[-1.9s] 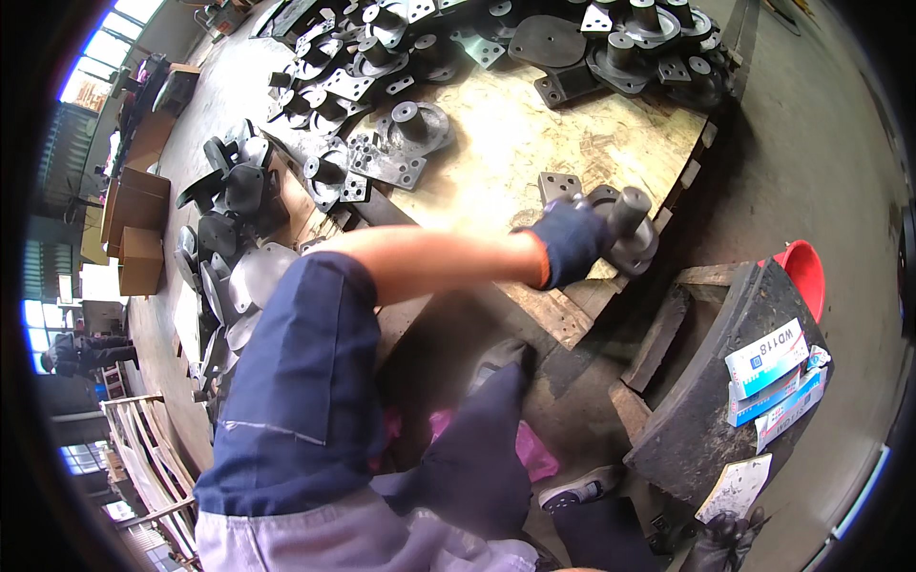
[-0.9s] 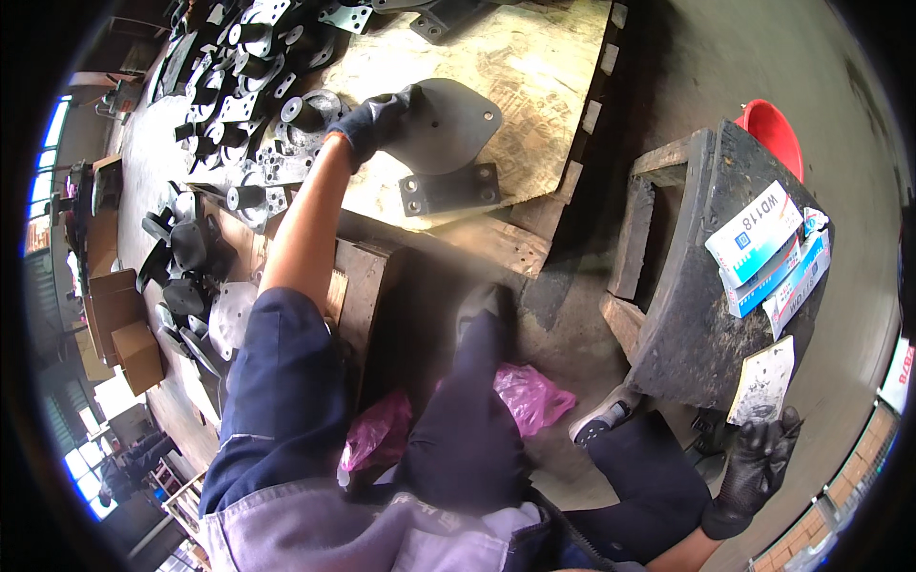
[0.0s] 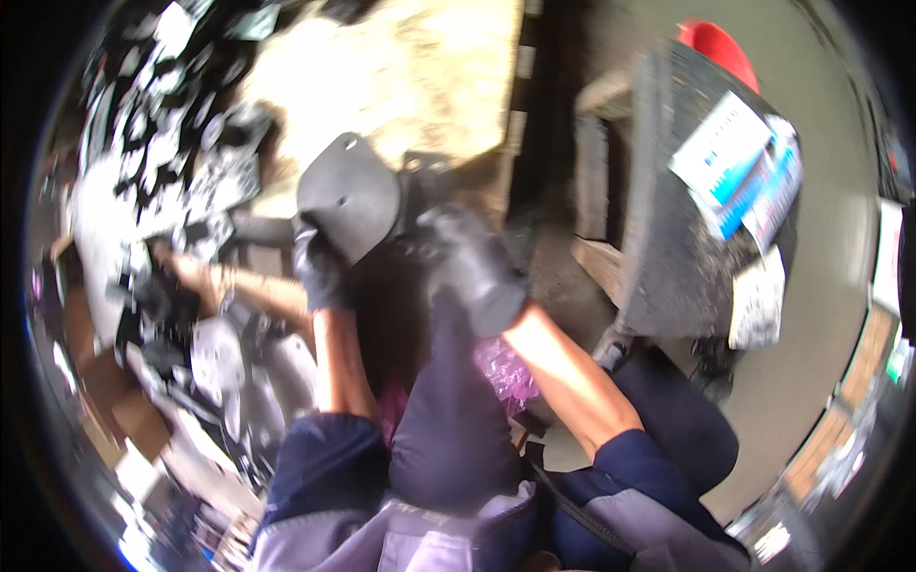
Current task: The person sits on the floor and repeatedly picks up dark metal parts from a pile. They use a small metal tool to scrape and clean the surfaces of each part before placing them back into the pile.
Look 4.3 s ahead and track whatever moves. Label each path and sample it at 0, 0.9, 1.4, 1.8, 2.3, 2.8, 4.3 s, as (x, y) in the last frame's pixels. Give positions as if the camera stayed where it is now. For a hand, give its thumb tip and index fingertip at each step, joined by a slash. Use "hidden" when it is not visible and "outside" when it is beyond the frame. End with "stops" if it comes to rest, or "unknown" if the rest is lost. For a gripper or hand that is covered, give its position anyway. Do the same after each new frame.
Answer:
dark metal bracket with oval plate: (365, 200) (727, 376) (657, 234) (651, 260) (660, 271) (656, 266) (656, 256)
small flat metal scraper: hidden (712, 346) (749, 358) (759, 331) (747, 313) (755, 313) (677, 365)
left hand: (317, 219)/(314, 216) (753, 371)/(757, 343) (657, 194)/(652, 198) (649, 237)/(630, 218) (647, 244)/(629, 230) (646, 231)/(626, 226) (664, 204)/(632, 193)
right hand: (443, 219)/(437, 213) (698, 366)/(680, 339) (745, 367)/(738, 364) (760, 348)/(757, 343) (752, 331)/(749, 326) (755, 330)/(754, 325) (702, 370)/(699, 360)

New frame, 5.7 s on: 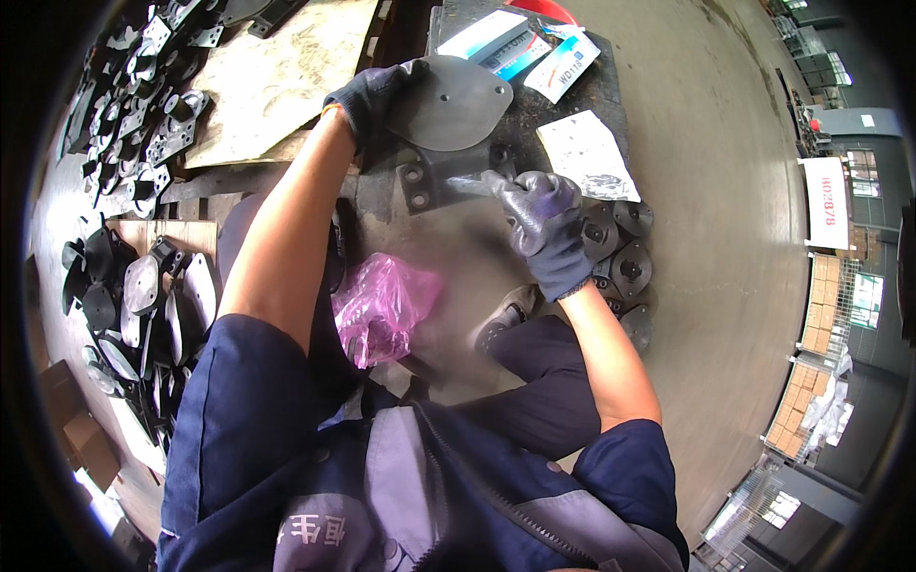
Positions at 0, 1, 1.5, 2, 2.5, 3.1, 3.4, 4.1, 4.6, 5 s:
dark metal bracket with oval plate: (449, 124) (442, 126) (430, 125) (449, 123) (449, 116) (448, 114) (451, 117) stops
small flat metal scraper: (472, 186) (626, 199) (618, 201) (607, 191) (500, 165) (505, 165) (500, 170) (495, 177) (482, 180) (468, 182)
left hand: (423, 77)/(418, 84) (414, 72)/(419, 84) (389, 92)/(401, 79) (404, 63)/(410, 79) (425, 79)/(412, 72) (420, 69)/(410, 79) (419, 68)/(412, 73) (421, 58)/(420, 74) (426, 52)/(421, 72) (430, 57)/(421, 71)
right hand: (515, 201)/(495, 178) (621, 215)/(618, 206) (627, 218)/(624, 211) (604, 206)/(597, 202) (538, 198)/(519, 168) (532, 204)/(522, 178) (521, 213)/(519, 183) (502, 226)/(503, 196) (492, 228)/(489, 192) (484, 232)/(476, 199)

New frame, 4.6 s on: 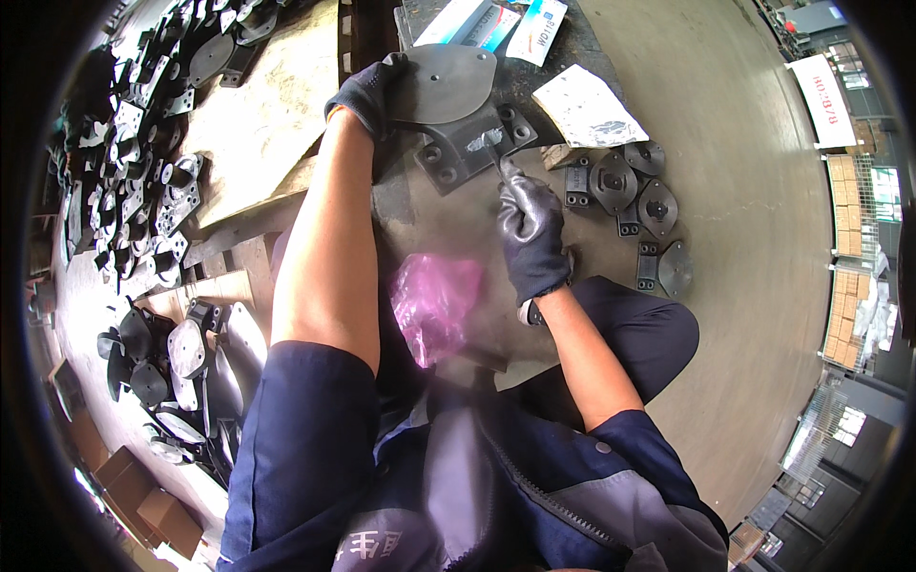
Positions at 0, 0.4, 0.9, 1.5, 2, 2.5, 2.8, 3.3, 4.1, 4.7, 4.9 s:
small flat metal scraper: (495, 156) (483, 161) (504, 147) (510, 147) (508, 144) (494, 155) (486, 166) (468, 166) (514, 151) (501, 150) (496, 154)
right hand: (518, 199)/(506, 165) (511, 205)/(494, 175) (523, 194)/(517, 161) (532, 188)/(526, 161) (525, 189)/(523, 163) (512, 197)/(507, 169) (503, 192)/(496, 179) (500, 204)/(492, 179) (525, 189)/(528, 165) (515, 190)/(517, 165) (512, 190)/(513, 167)

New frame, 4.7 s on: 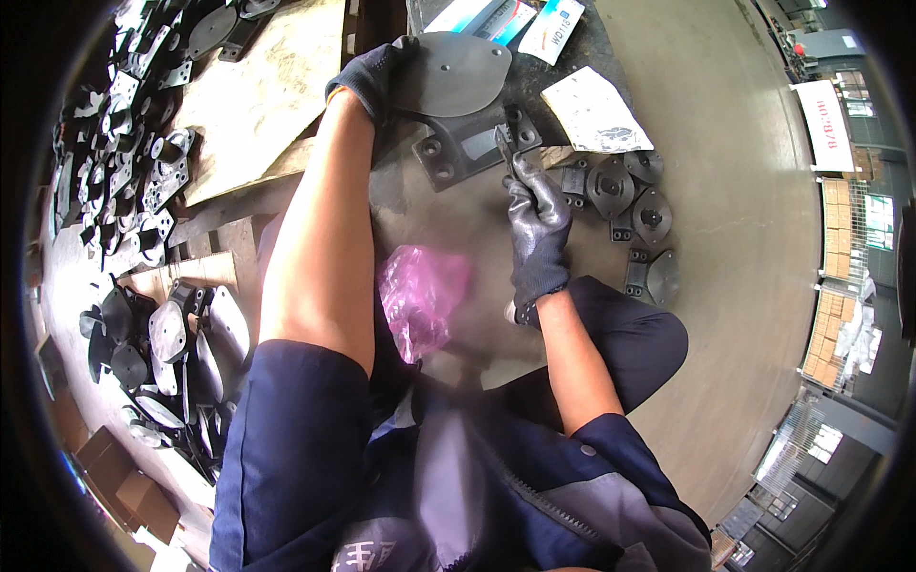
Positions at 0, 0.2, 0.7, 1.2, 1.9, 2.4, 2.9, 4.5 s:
dark metal bracket with oval plate: (455, 97) (455, 96) (458, 97) (456, 97) (452, 100) (455, 102) (504, 69) (262, 507)
small flat metal scraper: (504, 147) (499, 150) (485, 161) (479, 172) (576, 156) (550, 114) (633, 67) (597, 50)
left hand: (419, 36)/(416, 55) (418, 37)/(416, 54) (419, 36)/(416, 52) (423, 48)/(416, 55) (409, 37)/(417, 54) (423, 52)/(424, 63) (432, 32)/(451, 41) (246, 513)/(254, 518)
right hand: (515, 189)/(520, 164) (512, 189)/(515, 166) (502, 197)/(498, 175) (497, 207)/(486, 188) (576, 172)/(564, 163) (550, 126)/(533, 116) (619, 92)/(609, 69) (617, 68)/(612, 61)

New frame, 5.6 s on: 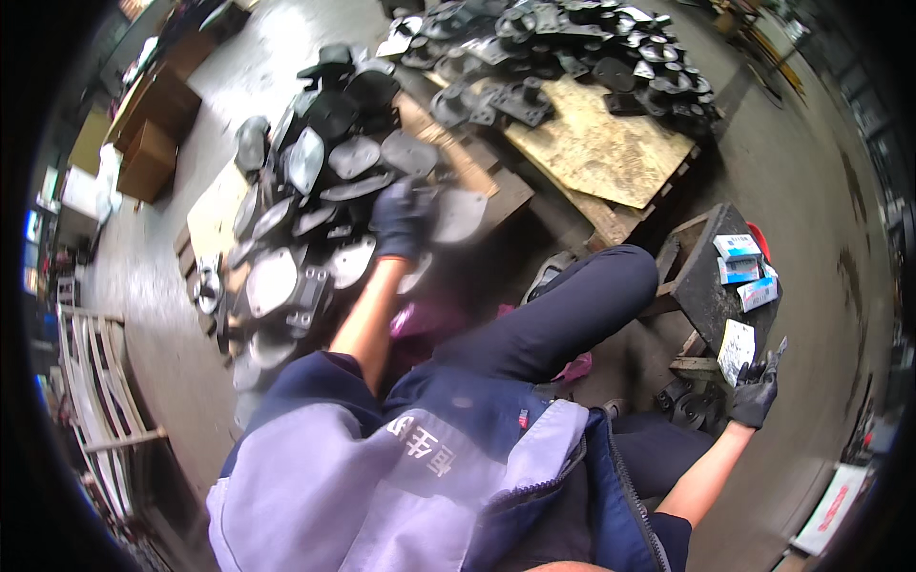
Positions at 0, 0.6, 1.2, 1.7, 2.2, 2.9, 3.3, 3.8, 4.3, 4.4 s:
small flat metal scraper: (780, 350) (784, 387) (781, 361) (789, 365) (797, 392) (804, 365) (804, 369) (768, 382) stops
red plastic bucket: (759, 240) (759, 240) (759, 240) (759, 240) (759, 240) (736, 240) (738, 211) (760, 204) stops
low black-topped wooden table: (711, 286) (711, 286) (711, 286) (711, 286) (711, 286) (711, 286) (711, 286) (711, 286) (707, 270) (708, 262)
left hand: (432, 192)/(429, 185) (573, 391)/(573, 384) (560, 374)/(553, 369) (586, 344)/(578, 342) (731, 178)/(727, 173) (722, 229)/(712, 224) (724, 200)/(721, 201) (715, 167)/(717, 169) (676, 206)/(676, 214) (687, 198)/(682, 211)
right hand: (776, 367)/(774, 356) (769, 399)/(769, 387) (763, 371)/(768, 365) (777, 373)/(783, 369) (784, 392)/(785, 391) (798, 363)/(785, 368) (788, 364)/(784, 370) (761, 386)/(755, 377) (730, 364)/(736, 364) (729, 364)/(735, 365)

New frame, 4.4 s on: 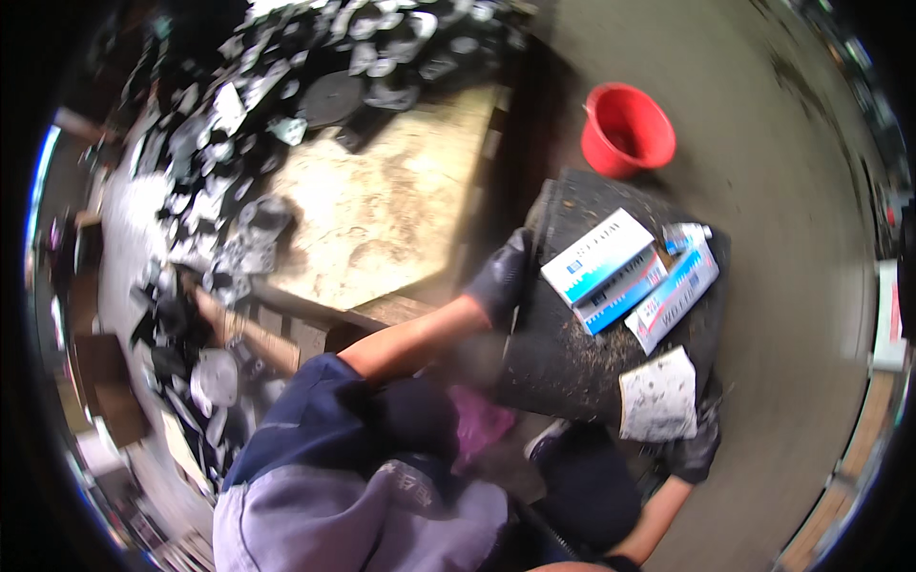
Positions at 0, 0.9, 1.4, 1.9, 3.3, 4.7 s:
small flat metal scraper: (755, 442) (765, 461) (763, 464) (762, 466) (753, 450) (758, 392)
low black-topped wooden table: (618, 300) (598, 294) stops
dark metal bracket with oval plate: (339, 106) (339, 106) (354, 105) (352, 197) (380, 338) (203, 472)
left hand: (529, 242)/(538, 250) (382, 132)/(369, 129) (374, 132)/(376, 133) (367, 228)/(369, 234) (353, 352)/(370, 344) (200, 463)/(200, 461)
right hand: (690, 414)/(703, 403) (754, 473)/(751, 458) (741, 487)/(740, 467) (742, 486)/(741, 465) (740, 468)/(732, 452) (748, 408)/(731, 385)

